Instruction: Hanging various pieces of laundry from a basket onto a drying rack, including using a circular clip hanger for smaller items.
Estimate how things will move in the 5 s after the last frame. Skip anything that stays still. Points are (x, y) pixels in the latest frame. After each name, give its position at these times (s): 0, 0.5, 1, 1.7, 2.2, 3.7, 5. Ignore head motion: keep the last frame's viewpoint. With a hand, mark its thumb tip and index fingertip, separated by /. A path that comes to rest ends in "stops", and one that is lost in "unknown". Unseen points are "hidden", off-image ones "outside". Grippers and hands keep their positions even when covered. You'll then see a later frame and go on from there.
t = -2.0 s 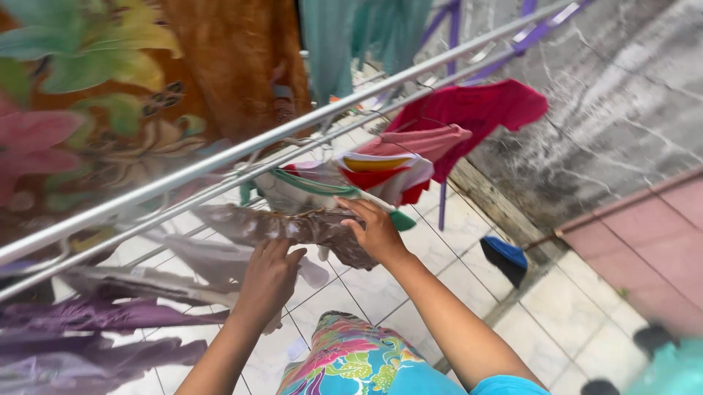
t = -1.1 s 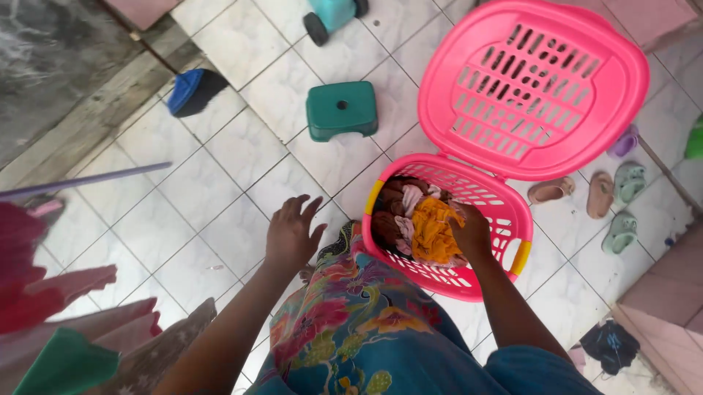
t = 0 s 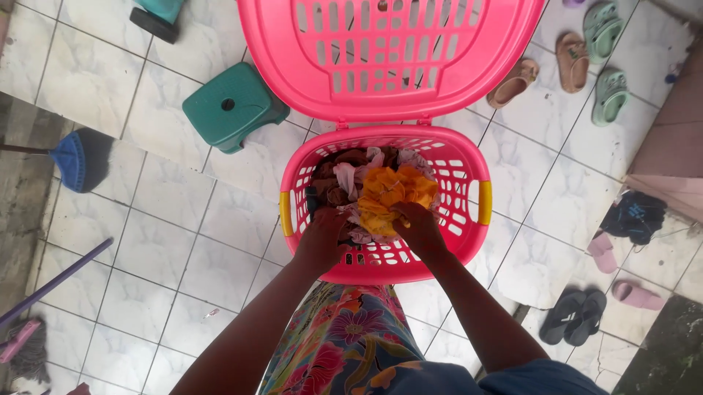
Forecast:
yellow child's shirt: (393, 197) (285, 278) outside outside outside outside outside
left hand: (349, 248)/(350, 213) (277, 301)/(237, 258) outside outside outside outside outside
right hand: (397, 221)/(392, 207) (321, 289)/(312, 266) outside/(14, 387) outside outside outside outside

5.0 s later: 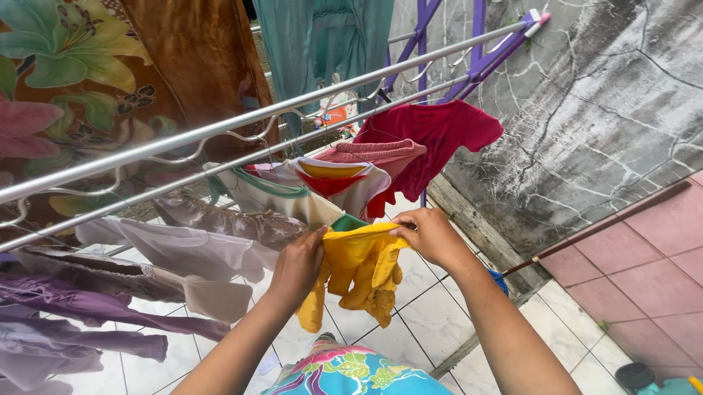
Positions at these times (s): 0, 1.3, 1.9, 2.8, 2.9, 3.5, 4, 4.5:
yellow child's shirt: (357, 269) (242, 297) (230, 297) (305, 271) (319, 272) (352, 284) (337, 269) (328, 253)
thin wire hanger: hidden (261, 195) (278, 206) (390, 257) (399, 259) (407, 254) (388, 228) (390, 205)
left hand: (321, 245)/(327, 233) (222, 289)/(227, 290) (220, 274)/(225, 272) (297, 235)/(304, 232) (317, 239)/(323, 235) (344, 262)/(349, 251) (332, 228)/(343, 222) (320, 218)/(332, 215)
right hand: (395, 229)/(389, 227) (249, 210)/(258, 200) (302, 199)/(296, 195) (386, 244)/(389, 247) (370, 250)/(375, 254) (398, 245)/(396, 251) (371, 288)/(373, 280) (343, 263)/(348, 256)

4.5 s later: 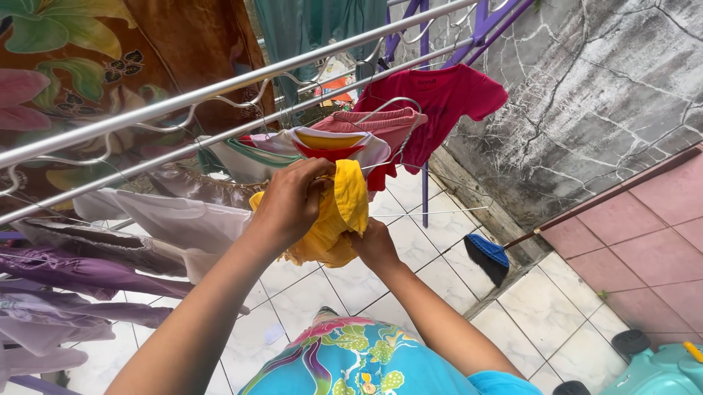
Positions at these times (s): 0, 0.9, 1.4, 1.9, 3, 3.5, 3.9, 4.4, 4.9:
yellow child's shirt: (332, 219) (363, 213) (353, 206) (363, 192) (354, 213) (353, 196) (351, 198) (356, 219) (359, 210)
thin wire hanger: (393, 170) (347, 174) (370, 139) (381, 130) (378, 154) (375, 133) (371, 132) (380, 145) (385, 146)
left hand: (323, 181)/(335, 178) (268, 170)/(285, 166) (319, 185)/(328, 181) (327, 174)/(334, 164) (360, 212)/(351, 208) (341, 194)/(338, 194) (337, 194)/(334, 195) (344, 205)/(342, 203) (353, 205)/(346, 202)
right hand: (347, 231)/(352, 224) (439, 183)/(432, 189) (401, 188)/(391, 190) (370, 210)/(395, 190) (358, 188)/(364, 183) (376, 202)/(394, 189) (379, 197)/(383, 192) (359, 203)/(362, 201) (367, 205)/(366, 202)

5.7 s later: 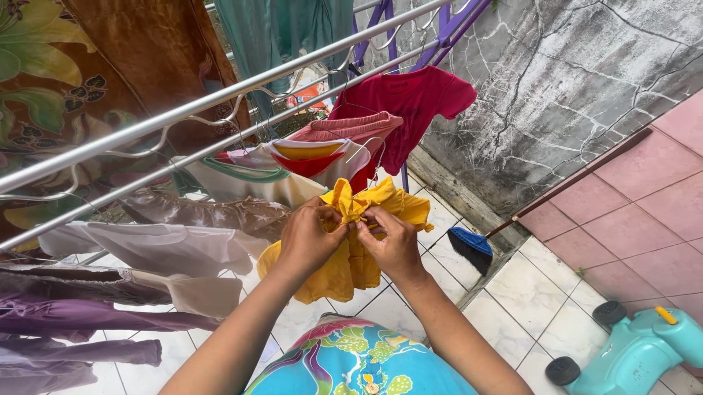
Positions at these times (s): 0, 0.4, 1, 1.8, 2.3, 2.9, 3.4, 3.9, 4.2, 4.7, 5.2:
yellow child's shirt: (347, 236) (351, 228) (360, 237) (361, 241) (357, 211) (351, 212) (366, 205) (457, 172) (541, 115) (535, 74) (460, 72)
thin wire hanger: (366, 167) (373, 169) (387, 175) (391, 179) (381, 159) (380, 156) (407, 163) (484, 127) (560, 73) (542, 43) (458, 51)
crimson T-shirt: (409, 104) (409, 104) (409, 104) (409, 104) (409, 104) (409, 104) (409, 104) (409, 104) (399, 98) (397, 119) (418, 129)
left hand: (347, 226)/(341, 228) (350, 228)/(346, 229) (358, 230)/(365, 202) (362, 221)/(356, 212) (355, 205)/(349, 196) (342, 205)/(349, 183) (355, 187)/(365, 168) (415, 139)/(423, 119) (452, 104)/(462, 83) (440, 101)/(445, 98) (441, 103)/(448, 101)
right hand: (360, 224)/(361, 215) (362, 226)/(358, 218) (369, 226)/(369, 214) (373, 218)/(377, 218) (365, 218)/(369, 219) (361, 210)/(368, 200) (414, 191)/(408, 181) (522, 124)/(522, 130) (599, 63)/(600, 68) (542, 33)/(541, 32) (457, 40)/(456, 38)

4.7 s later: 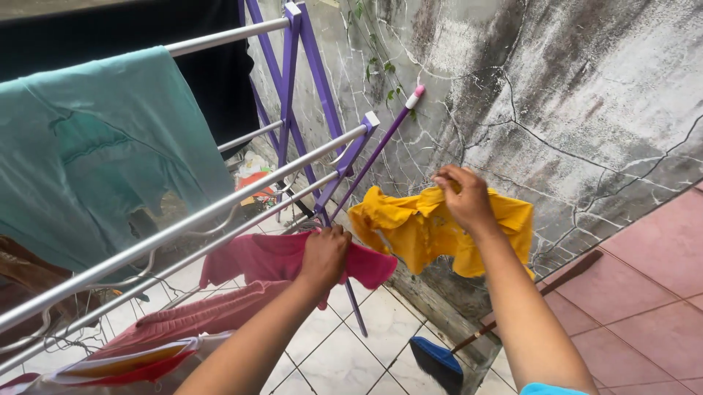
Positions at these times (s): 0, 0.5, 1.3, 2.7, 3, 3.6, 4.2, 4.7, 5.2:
yellow child's shirt: (437, 228) (355, 220) (380, 227) stops
thin wire hanger: (439, 192) (350, 194) hidden hidden hidden hidden hidden hidden hidden
crimson T-shirt: (297, 261) (323, 272) (305, 259) stops
left hand: (337, 248)/(344, 244) (338, 252)/(347, 247) outside/(353, 386) outside outside outside outside outside outside
right hand: (437, 181)/(436, 180) (346, 183)/(346, 179) outside outside outside unknown

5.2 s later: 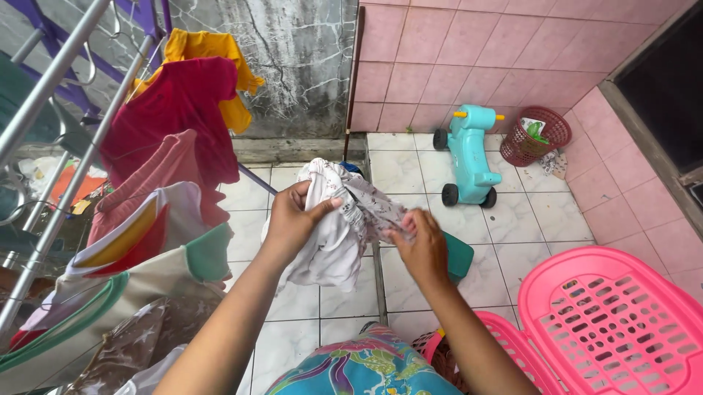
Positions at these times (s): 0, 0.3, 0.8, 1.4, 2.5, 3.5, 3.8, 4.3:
white patterned child's pants: (338, 219) (292, 227) (292, 219) (266, 169) (236, 261) (248, 173) (252, 152) (222, 42)
left hand: (342, 201)/(332, 193) (290, 201)/(291, 201) (226, 213)/(230, 227) (205, 186)/(199, 191) (222, 291)/(225, 292) (225, 194)/(221, 193) (284, 122)/(273, 125) (274, 87)/(221, 81)
right hand: (388, 237)/(404, 227) (339, 237)/(329, 237) (346, 189)/(331, 179) (302, 138)/(302, 123) (227, 219)/(221, 216) (268, 115)/(249, 127) (287, 127)/(248, 109) (236, 14)/outside

